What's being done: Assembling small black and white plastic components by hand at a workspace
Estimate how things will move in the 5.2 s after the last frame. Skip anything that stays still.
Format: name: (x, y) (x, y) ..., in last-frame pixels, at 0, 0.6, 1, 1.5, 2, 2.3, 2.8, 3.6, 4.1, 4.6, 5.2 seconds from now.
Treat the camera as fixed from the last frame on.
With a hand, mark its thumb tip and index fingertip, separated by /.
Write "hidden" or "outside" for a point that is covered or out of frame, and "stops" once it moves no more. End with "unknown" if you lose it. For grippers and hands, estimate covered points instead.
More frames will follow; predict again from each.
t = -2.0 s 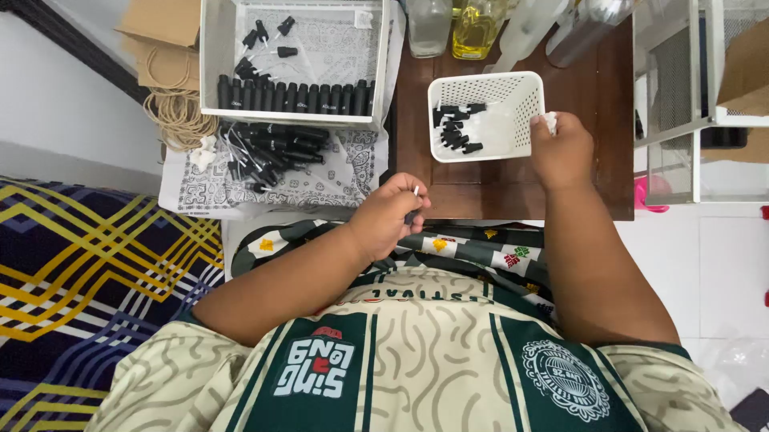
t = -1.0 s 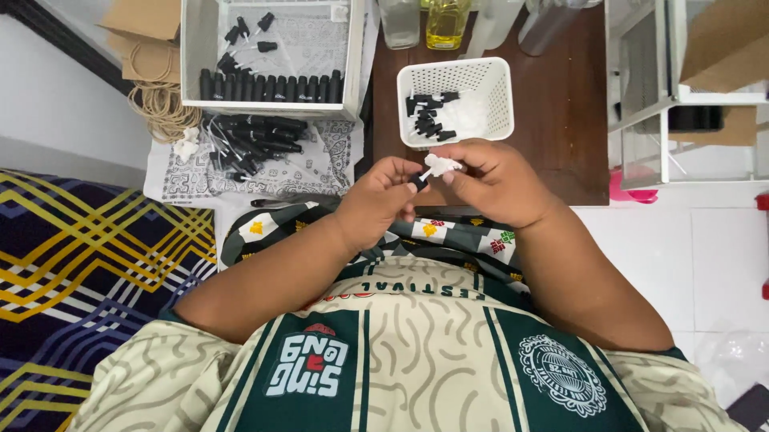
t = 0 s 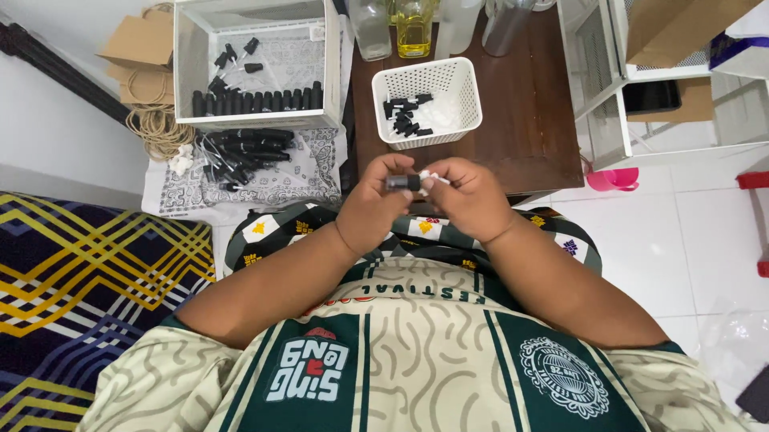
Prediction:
crumpled white tissue: (433, 179) (415, 204) (407, 219) (409, 226) (416, 221) hidden hidden (405, 222) (397, 226) (403, 248) (396, 246)
black spray pump with short white stem: (407, 182) (396, 200) (395, 213) (392, 218) (396, 223) (394, 231) (400, 221) (393, 222) (378, 201) (391, 223) (369, 232)
small clear plastic cap: (395, 182) (378, 191) (379, 201) (380, 215) (378, 220) hidden hidden hidden (393, 212) (389, 225) (383, 243)
left hand: (410, 193)/(410, 165) (393, 186)/(392, 207) (390, 193)/(389, 211) (400, 214)/(389, 223) (390, 216)/(386, 216) (388, 234)/(398, 223) (395, 234)/(381, 233) (386, 231)/(378, 229) (373, 217)/(384, 198) (385, 232)/(398, 219) (386, 219)/(384, 241)
right hand: (427, 182)/(423, 177) (408, 201)/(401, 192) (400, 221)/(406, 215) (409, 221)/(408, 230) (410, 218)/(408, 226) (408, 229)/(404, 235) (410, 222)/(405, 228) (413, 214)/(403, 217) (400, 219)/(393, 223) (394, 229)/(405, 251) (365, 255)/(392, 257)

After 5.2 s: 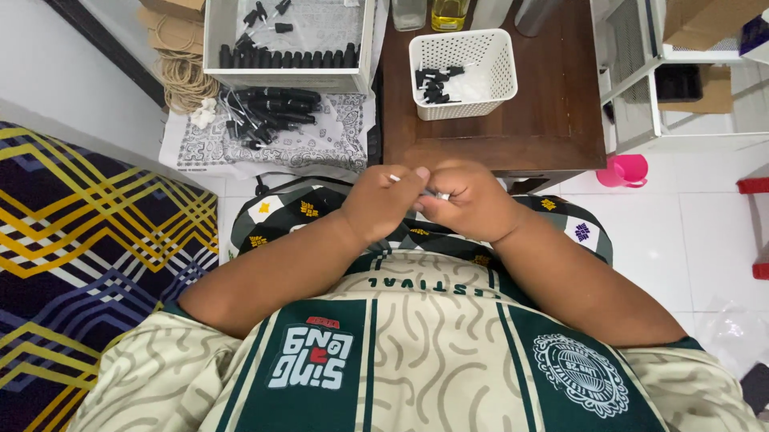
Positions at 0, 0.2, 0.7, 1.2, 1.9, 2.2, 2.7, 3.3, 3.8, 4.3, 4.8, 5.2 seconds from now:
crumpled white tissue: (442, 196) (453, 201) (459, 179) (455, 177) (435, 183) (435, 175) (439, 153) (433, 167) (419, 147) (435, 124) (449, 102) (460, 85)
black spray pump with short white stem: (412, 184) (344, 130) (407, 171) (413, 162) (409, 165) (426, 159) (428, 170) (409, 173) (397, 161) (456, 76) hidden hidden
small clear plastic cap: (429, 192) (438, 195) (448, 174) (441, 171) (410, 192) (413, 193) hidden hidden hidden hidden hidden hidden
left hand: (428, 173)/(424, 196) (336, 115)/(337, 151) (402, 163)/(415, 161) (403, 152)/(410, 153) (404, 161)/(406, 153) (415, 163)/(419, 161) (421, 177)/(423, 171) (404, 177)/(410, 167) (392, 172)/(401, 161) (373, 146)/(369, 133) (383, 136)/(383, 130) (395, 129)/(402, 126)
right hand: (412, 202)/(436, 208) (428, 199)/(442, 200) (444, 182)/(434, 164) (434, 182)/(433, 153) (426, 187)/(409, 155) (426, 180)/(430, 168) (436, 161)/(443, 157) (417, 172)/(418, 165) (400, 149)/(401, 151) (465, 77)/(471, 82) (446, 72)/(459, 64) (456, 95)/(464, 76)

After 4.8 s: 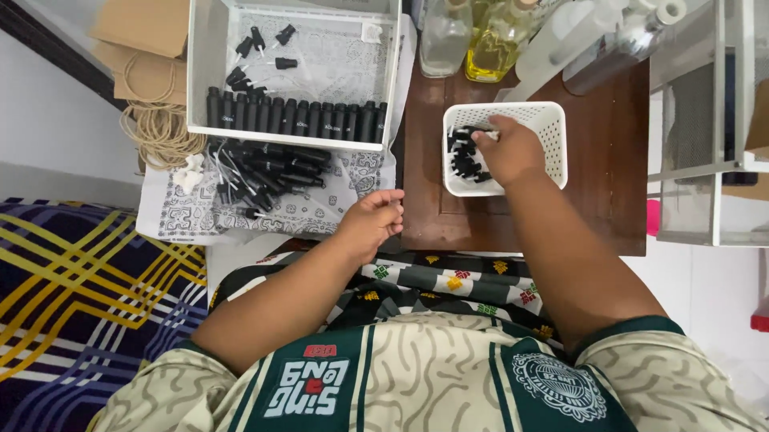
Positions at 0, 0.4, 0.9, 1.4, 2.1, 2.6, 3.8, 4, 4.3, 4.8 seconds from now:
crumpled white tissue: (495, 213) (509, 190) (553, 300) (535, 356) (527, 404) (509, 372) (497, 372) (503, 381) (493, 364) (499, 372)
small clear plastic cap: hidden hidden (535, 303) (509, 348) (494, 390) (477, 355) hidden hidden (482, 402) (483, 394)
left hand: (402, 208)/(401, 195) (419, 211)/(428, 207) (545, 302)/(537, 286) (518, 350)/(516, 341) (511, 406)/(510, 360) (489, 376)/(485, 332) (488, 369)/(489, 345) (489, 389)/(495, 363) (497, 406)/(515, 386) (505, 401)/(505, 372)
right hand: (479, 132)/(493, 120) (503, 201)/(514, 180) (549, 306)/(546, 289) (526, 357)/(526, 348) (537, 409)/(522, 392) (505, 385)/(512, 363) (511, 383)/(517, 381) (510, 385)/(515, 376) (503, 370)/(505, 370) (504, 373)/(511, 378)

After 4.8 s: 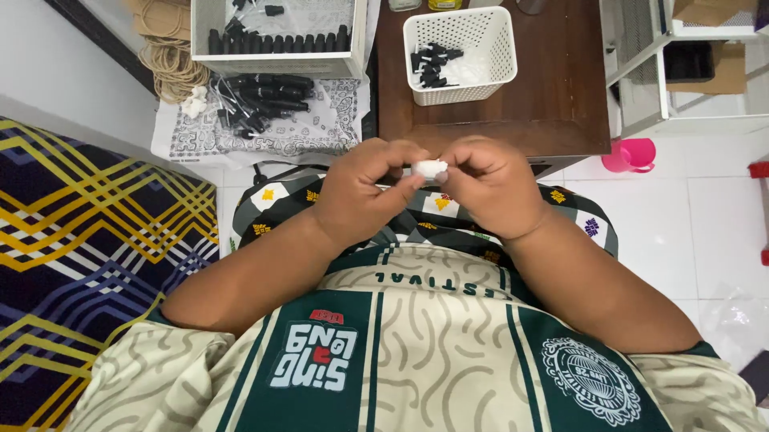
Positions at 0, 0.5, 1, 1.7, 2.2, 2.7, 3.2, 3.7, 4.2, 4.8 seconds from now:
crumpled white tissue: (430, 169) (429, 144) (433, 153) (427, 152) (424, 151) (427, 151) (454, 138) (463, 133) (455, 132) (454, 132)
small clear plastic cap: (410, 172) hidden hidden hidden hidden (401, 155) (374, 152) (420, 107) (470, 67) hidden
left hand: (429, 176)/(426, 148) (419, 140)/(422, 146) (417, 148)/(423, 155) (410, 144)/(421, 155) (409, 144)/(416, 155) (409, 164)/(404, 143) (373, 155)/(373, 147) (420, 114)/(418, 106) (473, 66)/(470, 64) (385, 51)/(383, 62)
right hand: (434, 170)/(440, 174) (440, 150)/(441, 148) (443, 159)/(445, 158) (432, 158)/(437, 158) (431, 154)/(438, 156) (432, 152)/(434, 152) (458, 140)/(453, 142) (466, 135)/(468, 135) (458, 134)/(463, 135) (459, 132)/(451, 126)

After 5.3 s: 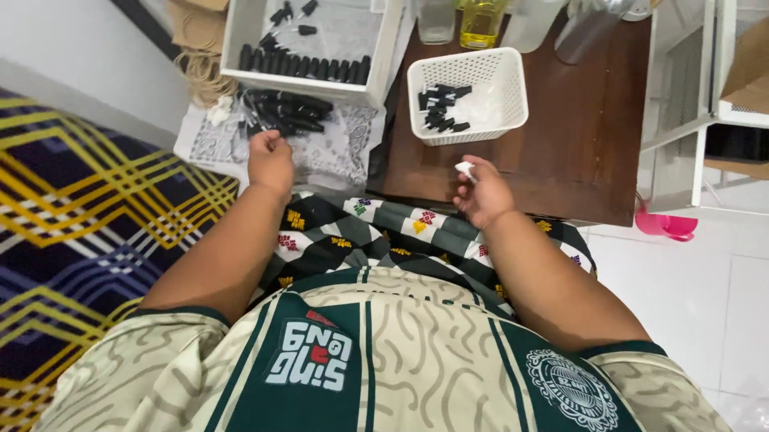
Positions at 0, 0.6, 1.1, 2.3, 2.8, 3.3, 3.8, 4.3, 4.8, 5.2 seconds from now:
crumpled white tissue: (465, 169) (498, 186) (478, 175) (473, 185) (489, 190) (478, 181) (427, 184) (399, 191) (411, 206) (509, 148)
black spray pump with long dip tube: hidden hidden hidden (294, 134) (289, 133) (301, 131) (372, 193) (396, 209) stops
left hand: (281, 144)/(277, 137) (272, 153)/(266, 146) (281, 140)/(271, 137) (296, 144)/(288, 138) (292, 137)/(293, 136) (301, 135)/(308, 143) (378, 175)/(389, 175) (397, 194)/(399, 210) (404, 213)/(399, 224) (392, 210)/(394, 219)
right hand: (468, 169)/(465, 159) (498, 182)/(500, 176) (479, 171)/(482, 168) (475, 183)/(482, 179) (492, 185)/(493, 177) (476, 181)/(486, 176) (432, 188)/(438, 178) (392, 211)/(396, 183) (413, 203)/(408, 202) (528, 146)/(514, 154)

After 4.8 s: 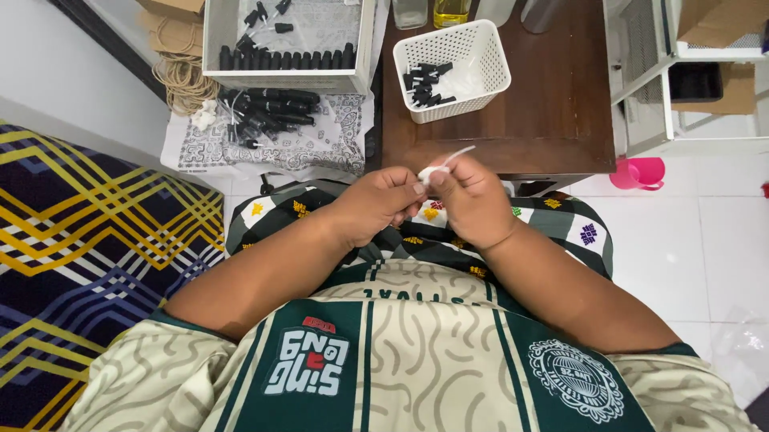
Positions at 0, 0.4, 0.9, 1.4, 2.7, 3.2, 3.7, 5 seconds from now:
crumpled white tissue: (431, 174) (516, 106) (416, 171) (456, 142) (379, 176) (402, 148) (411, 132) (471, 84)
black spray pump with long dip tube: (421, 184) (416, 185) (407, 185) (412, 189) (375, 191) (384, 179) (378, 183) (352, 163)
left hand: (422, 185)/(418, 196) (410, 185)/(413, 193) (409, 173)/(404, 187) (412, 191)/(406, 201) (368, 173)/(382, 164) (378, 172)/(391, 177) (377, 177)/(384, 184) (351, 160)/(362, 153)
right hand: (434, 170)/(427, 172) (534, 101)/(522, 110) (403, 178)/(401, 166) (447, 144)/(446, 142) (360, 187)/(362, 185) (391, 150)/(395, 155) (404, 133)/(413, 147) (463, 84)/(473, 83)

